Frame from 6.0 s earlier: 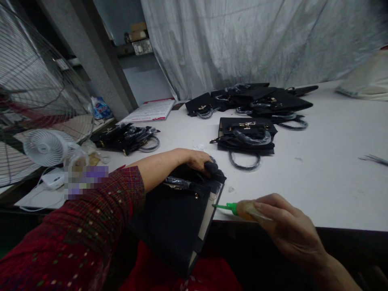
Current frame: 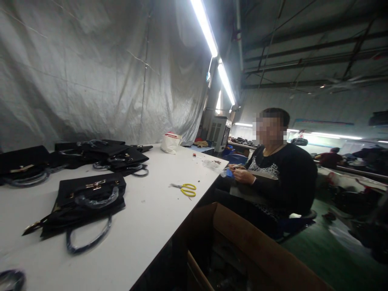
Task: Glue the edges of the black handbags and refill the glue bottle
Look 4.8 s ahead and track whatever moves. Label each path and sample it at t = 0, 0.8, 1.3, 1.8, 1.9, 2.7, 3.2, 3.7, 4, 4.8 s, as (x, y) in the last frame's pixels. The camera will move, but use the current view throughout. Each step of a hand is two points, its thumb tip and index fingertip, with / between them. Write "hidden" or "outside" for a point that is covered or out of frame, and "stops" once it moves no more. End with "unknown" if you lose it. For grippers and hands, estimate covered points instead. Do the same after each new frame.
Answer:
glue bottle with green nozzle: hidden outside outside hidden outside outside outside (96, 288) (96, 279) (83, 277)

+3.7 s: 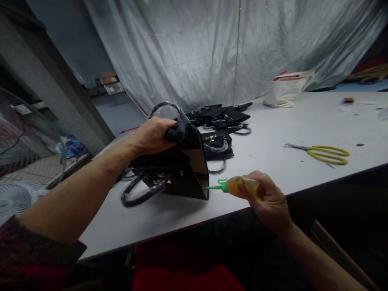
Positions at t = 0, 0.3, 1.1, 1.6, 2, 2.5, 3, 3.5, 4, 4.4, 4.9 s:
black handbag: (175, 168) (170, 183) (165, 179) (171, 187) (173, 185) (173, 186) (173, 188) (172, 196) (170, 202) (172, 210) (172, 220)
glue bottle with green nozzle: (240, 188) (236, 185) (227, 181) (229, 182) (228, 181) (227, 179) (227, 181) (229, 184) (230, 195) (230, 193) (229, 200)
left hand: (177, 142)/(176, 141) (182, 162)/(181, 162) (171, 149)/(169, 152) (179, 161)/(181, 164) (182, 160)/(184, 161) (182, 160)/(184, 162) (181, 165)/(183, 165) (181, 171)/(183, 170) (178, 176)/(182, 176) (174, 186)/(180, 184) (173, 196)/(179, 195)
right hand: (240, 185)/(241, 183) (237, 184)/(236, 181) (231, 182)/(226, 175) (232, 181)/(228, 178) (231, 180)/(227, 178) (229, 176)/(226, 176) (230, 180)/(227, 179) (229, 181)/(228, 182) (235, 193)/(228, 189) (237, 195)/(229, 190) (233, 199)/(226, 192)

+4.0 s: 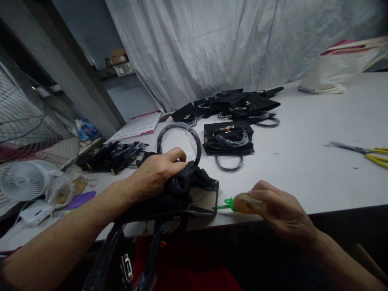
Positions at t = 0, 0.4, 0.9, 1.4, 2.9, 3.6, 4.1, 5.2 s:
black handbag: (170, 204) (171, 215) (170, 228) (175, 233) (169, 236) stops
glue bottle with green nozzle: (246, 204) (246, 200) (244, 210) (245, 216) (243, 229) (247, 233) (246, 226) (245, 235)
left hand: (181, 173)/(187, 173) (175, 185)/(184, 184) (173, 198)/(181, 197) (169, 215)/(178, 218) (160, 235)/(170, 236) (160, 238)/(169, 241) (161, 238)/(168, 240) (163, 238)/(173, 238)
right hand: (253, 202)/(244, 196) (255, 204)/(246, 197) (250, 209)/(242, 200) (253, 217)/(244, 207) (251, 231)/(241, 218) (254, 234)/(243, 222) (251, 230)/(244, 216) (255, 240)/(245, 227)

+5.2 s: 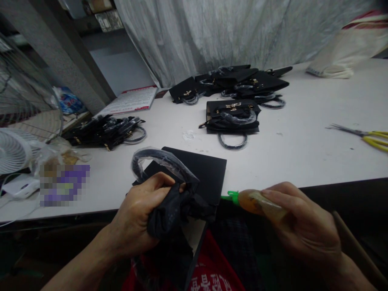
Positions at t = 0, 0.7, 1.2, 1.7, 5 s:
glue bottle with green nozzle: (256, 203) (254, 206) (254, 216) hidden hidden
left hand: (174, 206)/(185, 206) (174, 207)/(182, 208) (176, 206)/(186, 203) (177, 207)/(184, 205) (178, 200)/(189, 194)
right hand: (264, 207)/(260, 195) (263, 211)/(253, 198) (265, 217)/(253, 209) unknown

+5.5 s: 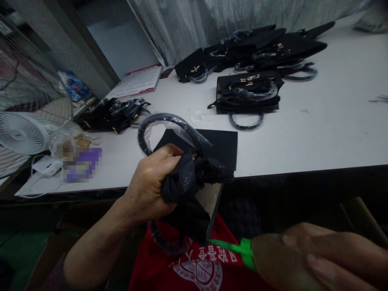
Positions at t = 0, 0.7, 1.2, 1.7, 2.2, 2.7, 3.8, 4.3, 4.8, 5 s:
black handbag: (194, 178) (191, 180) (179, 171) (152, 122) (200, 138) (203, 156) (172, 140) (169, 135) (179, 130) (180, 133)
glue bottle with green nozzle: hidden (269, 179) (309, 171) (302, 141) (294, 101) (256, 121) hidden (178, 105) (203, 94) (209, 101)
left hand: (185, 178)/(195, 175) (184, 177)/(194, 179) (173, 157)/(185, 154) (174, 109)/(169, 113) (171, 167)/(180, 169) (172, 182)/(182, 183) (186, 137)/(166, 96) (172, 129)/(164, 114) (194, 129)/(186, 123) (186, 133)/(179, 128)

